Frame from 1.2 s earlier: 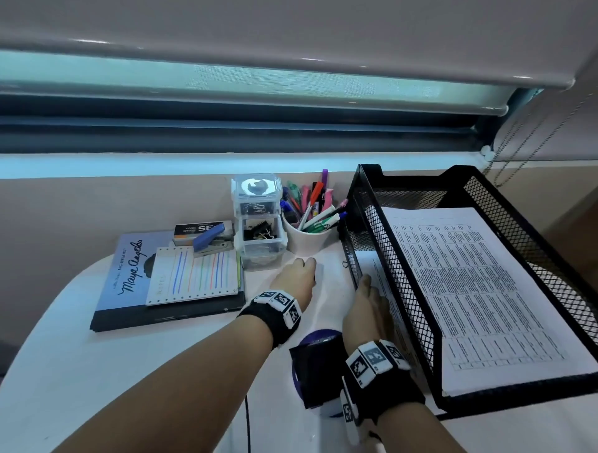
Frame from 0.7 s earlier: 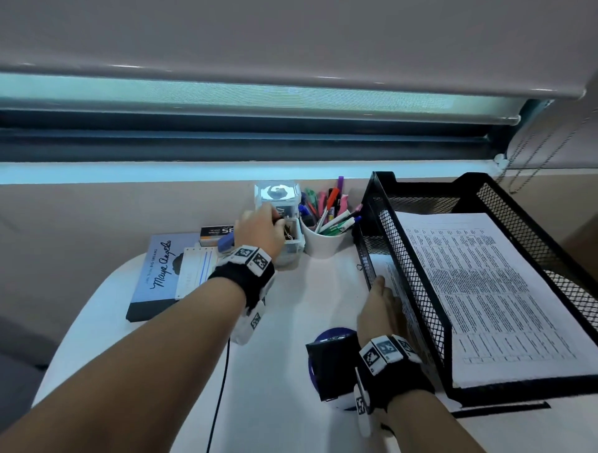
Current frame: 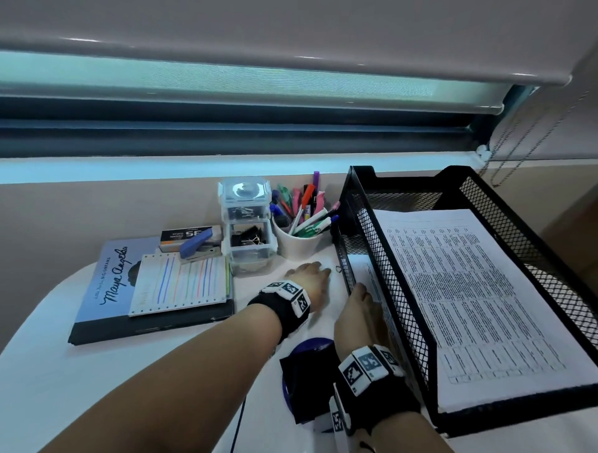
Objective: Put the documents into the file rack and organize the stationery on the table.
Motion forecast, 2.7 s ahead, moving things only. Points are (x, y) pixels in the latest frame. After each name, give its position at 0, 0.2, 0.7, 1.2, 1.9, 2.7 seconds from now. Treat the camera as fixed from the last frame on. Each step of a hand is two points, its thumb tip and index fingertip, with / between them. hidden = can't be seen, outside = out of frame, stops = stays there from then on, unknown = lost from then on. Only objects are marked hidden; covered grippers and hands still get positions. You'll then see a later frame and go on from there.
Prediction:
black binder clip: (339, 269) (337, 269) (332, 268) (327, 268) (316, 274) (251, 233)
left hand: (322, 287)/(327, 268) (327, 281)/(337, 262) (329, 281)/(338, 266) (316, 276)/(312, 262) (301, 268)/(304, 269) (244, 228)/(243, 228)

